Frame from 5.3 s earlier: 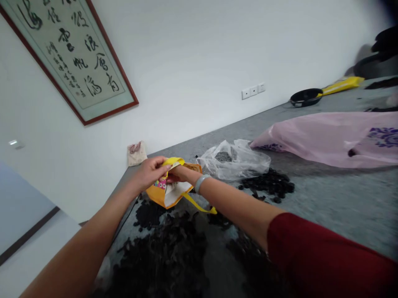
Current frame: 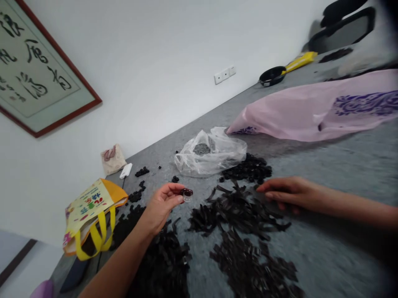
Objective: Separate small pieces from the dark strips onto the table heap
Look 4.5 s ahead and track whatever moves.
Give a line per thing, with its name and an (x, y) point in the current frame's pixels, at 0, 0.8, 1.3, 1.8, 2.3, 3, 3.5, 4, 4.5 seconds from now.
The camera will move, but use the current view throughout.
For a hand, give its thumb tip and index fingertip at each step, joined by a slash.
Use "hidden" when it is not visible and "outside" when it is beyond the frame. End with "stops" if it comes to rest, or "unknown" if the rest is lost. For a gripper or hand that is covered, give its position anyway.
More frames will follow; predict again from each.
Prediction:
small dark item in clear wrapper: (187, 194) (228, 239) (227, 235) (231, 248) (228, 240) (230, 244) (230, 234) (229, 229) (230, 233)
left hand: (185, 198)/(183, 188) (221, 250)/(211, 227) (232, 254)/(223, 237) (231, 250)/(227, 251) (228, 245)/(224, 246) (230, 247)/(221, 245) (238, 253)/(236, 243) (227, 259)/(236, 234) (242, 271)/(235, 233)
right hand: (264, 193)/(256, 194) (241, 261)/(231, 243) (239, 255)/(231, 237) (238, 252)/(240, 256) (235, 248)/(237, 258) (235, 248)/(237, 251) (240, 252)/(238, 245) (239, 238)/(248, 254) (238, 251)/(243, 253)

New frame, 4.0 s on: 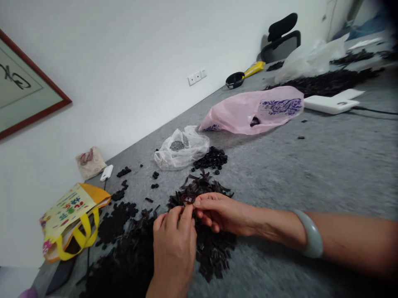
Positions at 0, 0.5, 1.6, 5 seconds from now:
small dark item in clear wrapper: (189, 200) (190, 203) (173, 201) hidden
left hand: (189, 221)/(194, 203) (197, 225)/(195, 203) (172, 203)/(174, 208) unknown
right hand: (192, 203)/(199, 213) (191, 211)/(197, 213) (207, 175)/(208, 177) (325, 92)/(326, 92)

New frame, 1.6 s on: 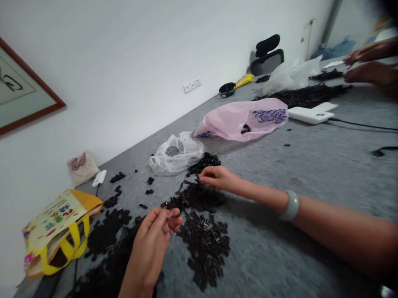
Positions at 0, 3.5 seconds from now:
right hand: (201, 181)/(202, 182) (306, 105)/(307, 105)

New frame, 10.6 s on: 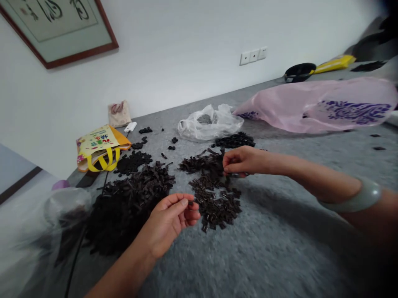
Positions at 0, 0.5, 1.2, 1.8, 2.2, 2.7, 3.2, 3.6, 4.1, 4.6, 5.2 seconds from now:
short dark strip: (227, 176) (191, 202) (195, 202) (196, 203) (196, 204) (195, 200) (194, 202) (192, 202) (190, 198) (192, 197) (189, 203)
left hand: (189, 200)/(190, 199) (187, 196)/(185, 202) (194, 198)/(190, 204) (194, 199)/(191, 203) (198, 201)/(193, 204) (195, 200)/(193, 201) (195, 202)/(191, 207) (194, 203)/(187, 209) (189, 203)/(185, 200) (189, 197)/(187, 195) (189, 202)/(181, 206)
right hand: (226, 172)/(227, 173) (193, 206)/(195, 206) (198, 202)/(202, 205) (202, 203)/(203, 206) (202, 205)/(203, 208) (196, 202)/(198, 200) (196, 207)/(191, 204) (196, 206)/(190, 202) (193, 199)/(191, 199) (193, 199)/(193, 202) (189, 204)/(187, 204)

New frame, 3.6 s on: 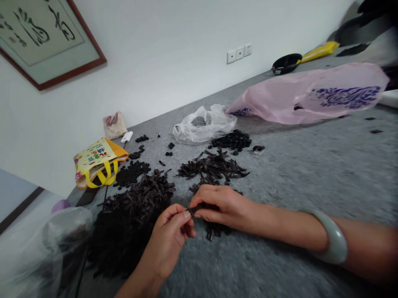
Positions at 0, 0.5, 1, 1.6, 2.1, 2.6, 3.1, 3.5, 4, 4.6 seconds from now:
left hand: (194, 212)/(188, 219) (188, 214)/(184, 211) (187, 207)/(186, 205) (188, 213)/(181, 218) (188, 220)/(181, 216) (193, 216)/(186, 214) (196, 217)/(190, 218) (189, 214)/(189, 220) (189, 213)/(182, 221) (187, 215)/(178, 222)
right hand: (196, 216)/(190, 212) (192, 209)/(191, 208) (192, 209)/(193, 211) (189, 215)/(187, 214) (188, 219)/(185, 217) (194, 222)/(190, 221) (197, 221)/(193, 219) (196, 216)/(192, 213) stops

